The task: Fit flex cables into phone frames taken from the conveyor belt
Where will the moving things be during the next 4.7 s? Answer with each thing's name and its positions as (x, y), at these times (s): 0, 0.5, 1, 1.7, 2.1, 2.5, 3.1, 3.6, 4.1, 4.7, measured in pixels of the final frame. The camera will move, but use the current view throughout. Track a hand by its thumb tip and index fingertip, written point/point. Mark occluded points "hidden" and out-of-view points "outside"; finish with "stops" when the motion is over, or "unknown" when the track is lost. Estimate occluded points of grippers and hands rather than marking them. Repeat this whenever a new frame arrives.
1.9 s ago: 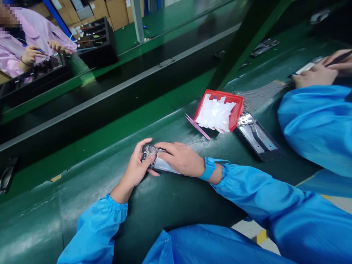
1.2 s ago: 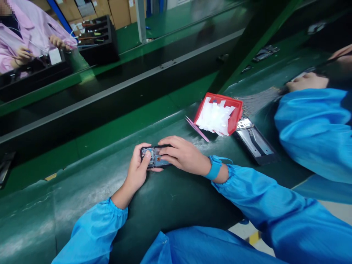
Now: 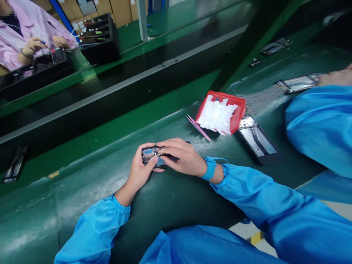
black phone frame with flex cable: (163, 155) (164, 154) (166, 154) (173, 149) (170, 152) (161, 153) (163, 165) (161, 166) (143, 158) (103, 128)
left hand: (159, 157)/(153, 145) (159, 156)/(153, 147) (161, 156)/(153, 146) (157, 157)/(150, 149) (155, 155)/(148, 148) (145, 146)/(140, 136) (163, 158)/(157, 148) (159, 156)/(155, 150) (139, 143)/(141, 139) (105, 131)/(101, 126)
right hand: (162, 155)/(157, 154) (162, 155)/(157, 156) (162, 154)/(157, 154) (158, 151)/(165, 143) (163, 149)/(162, 143) (164, 146)/(160, 145) (159, 156)/(158, 149) (160, 158)/(157, 154) (155, 160)/(151, 150) (158, 154)/(156, 153)

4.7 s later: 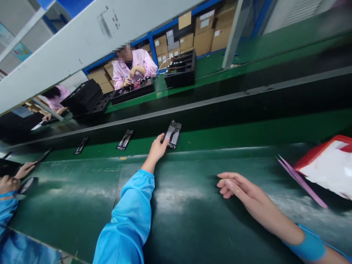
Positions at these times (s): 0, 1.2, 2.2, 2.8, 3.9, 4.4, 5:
black phone frame with flex cable: (173, 134) (241, 127) stops
black phone frame with flex cable: (125, 139) (244, 166) (233, 160) (220, 155) (246, 173) (246, 178) (249, 179)
left hand: (168, 136)/(165, 132) (216, 180)/(213, 166) (213, 170)/(208, 161) (211, 166)/(206, 156) (219, 172)/(209, 153) (223, 176)/(212, 164) (225, 178)/(216, 166)
right hand: (226, 179)/(217, 177) (233, 173)/(239, 169) (231, 174)/(230, 179) (266, 170)/(255, 152) (245, 176)/(233, 174) (230, 181)/(222, 175) (230, 182)/(223, 178)

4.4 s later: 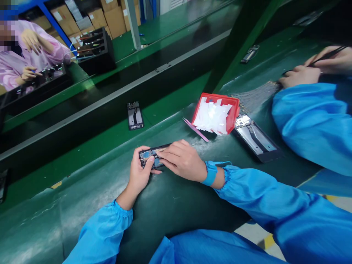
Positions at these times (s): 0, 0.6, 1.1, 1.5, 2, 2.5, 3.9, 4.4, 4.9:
black phone frame with flex cable: (159, 157) (161, 157) (160, 156) (153, 152) (151, 147) (157, 152) (161, 170) stops
left hand: (155, 156)/(148, 148) (157, 158)/(151, 149) (155, 156)/(149, 148) (146, 150)/(140, 146) (144, 152)/(138, 146) (154, 161)/(147, 152) (164, 163)/(156, 154) (157, 158)/(153, 151) (161, 160)/(155, 154)
right hand: (161, 158)/(155, 156) (161, 159)/(156, 158) (161, 158)/(155, 156) (162, 156)/(156, 153) (169, 142)/(165, 130) (157, 153)/(164, 132) (159, 157)/(158, 147) (161, 160)/(152, 145) (160, 161)/(154, 150)

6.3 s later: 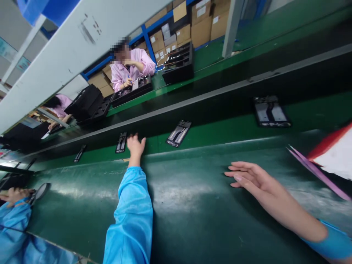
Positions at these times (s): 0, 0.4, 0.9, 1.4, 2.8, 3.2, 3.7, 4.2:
black phone frame with flex cable: (122, 142) (134, 138) (234, 162) (247, 162) (228, 157) (226, 156) (247, 164) (246, 167)
left hand: (144, 139)/(138, 134) (137, 144)/(123, 136) (222, 165)/(216, 168) (220, 173)/(222, 168) (220, 164)/(211, 151) (220, 166)/(208, 149) (213, 163)/(204, 149) (224, 169)/(212, 157)
right hand: (237, 173)/(231, 166) (231, 178)/(224, 174) (238, 176)/(236, 174) (239, 175)/(237, 177) (308, 154)/(298, 157) (257, 174)/(238, 161) (251, 172)/(242, 171) (255, 175)/(237, 164)

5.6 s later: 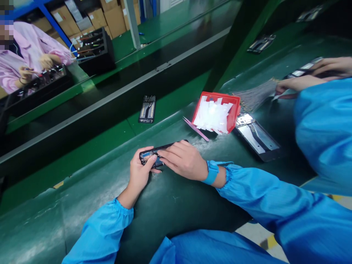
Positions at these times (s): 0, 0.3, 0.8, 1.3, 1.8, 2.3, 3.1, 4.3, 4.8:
black phone frame with flex cable: (162, 155) (161, 155) (161, 154) (152, 146) (159, 149) (157, 149) (160, 155) (166, 162) (167, 165)
left hand: (157, 155)/(151, 148) (156, 154)/(151, 148) (156, 155)/(150, 147) (143, 148)/(138, 142) (153, 157)/(147, 150) (150, 154)/(143, 147) (156, 155)/(150, 148) (143, 148)/(154, 145) (149, 151)/(156, 147)
right hand: (162, 158)/(156, 154) (162, 157)/(156, 154) (163, 156)/(156, 152) (171, 141)/(167, 130) (163, 147)/(168, 129) (163, 151)/(164, 132) (162, 152)/(160, 145) (164, 160)/(151, 157) (162, 158)/(154, 158)

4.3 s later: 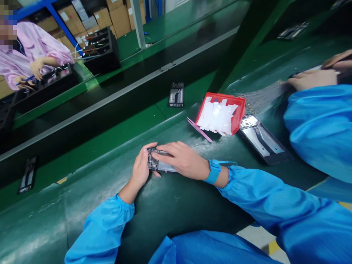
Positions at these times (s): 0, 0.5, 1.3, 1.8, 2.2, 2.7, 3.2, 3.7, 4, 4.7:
black phone frame with flex cable: (168, 161) (169, 165) (168, 163) (165, 159) (172, 160) (169, 160) (169, 159) (170, 158) (168, 156) (166, 154)
left hand: (146, 147)/(156, 144) (151, 150)/(158, 146) (161, 157)/(159, 147) (158, 154)/(156, 146) (164, 158)/(160, 149) (166, 158)/(158, 149) (165, 158)/(158, 148) (164, 157)/(158, 149) (163, 155)/(156, 147) (160, 158)/(153, 150)
right hand: (166, 159)/(153, 156) (164, 158)/(156, 157) (165, 160)/(158, 158) (169, 155)/(162, 155) (165, 155)/(166, 157) (166, 156)/(163, 153) (166, 157)/(163, 157) (165, 157)/(162, 158) (165, 156)/(161, 155) (165, 151)/(168, 146)

